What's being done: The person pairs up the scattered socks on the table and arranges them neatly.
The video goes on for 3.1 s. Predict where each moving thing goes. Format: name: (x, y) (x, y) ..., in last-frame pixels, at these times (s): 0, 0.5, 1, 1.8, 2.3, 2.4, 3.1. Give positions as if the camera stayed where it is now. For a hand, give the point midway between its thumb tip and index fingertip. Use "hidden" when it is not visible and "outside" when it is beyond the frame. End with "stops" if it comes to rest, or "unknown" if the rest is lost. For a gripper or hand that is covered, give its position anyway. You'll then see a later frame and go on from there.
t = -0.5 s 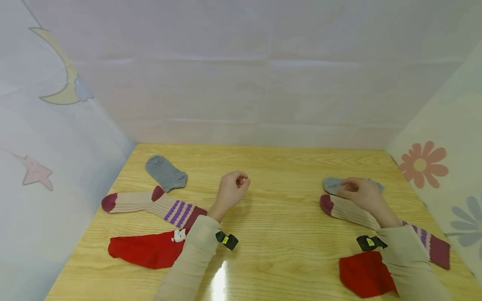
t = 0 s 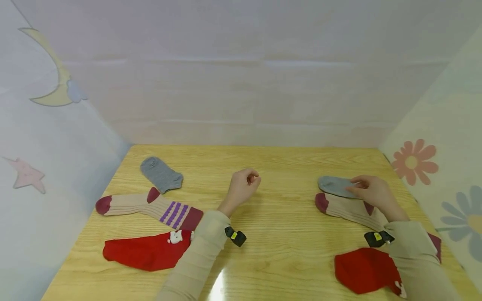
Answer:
left hand: (266, 178) (280, 180) (292, 180) (305, 179) stops
right hand: (354, 185) (366, 183) (375, 183) (383, 185) (378, 189) (377, 189) unknown

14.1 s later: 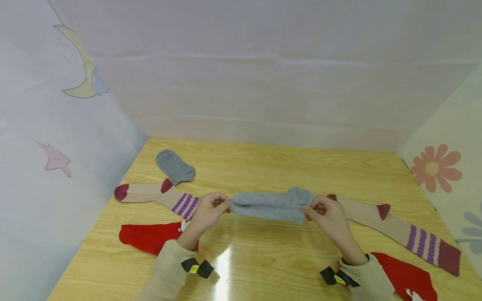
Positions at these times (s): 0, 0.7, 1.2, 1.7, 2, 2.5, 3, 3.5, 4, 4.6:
gray ankle sock: (272, 206) (265, 209) (264, 214) (262, 218) (262, 220) (261, 224) stops
left hand: (235, 205) (231, 209) (232, 212) (233, 215) (234, 216) (235, 219) (233, 221) (228, 217) (216, 204) (201, 188)
right hand: (311, 212) (302, 214) (298, 218) (294, 221) (294, 223) (293, 227) (295, 231) (298, 228) (291, 212) (268, 202)

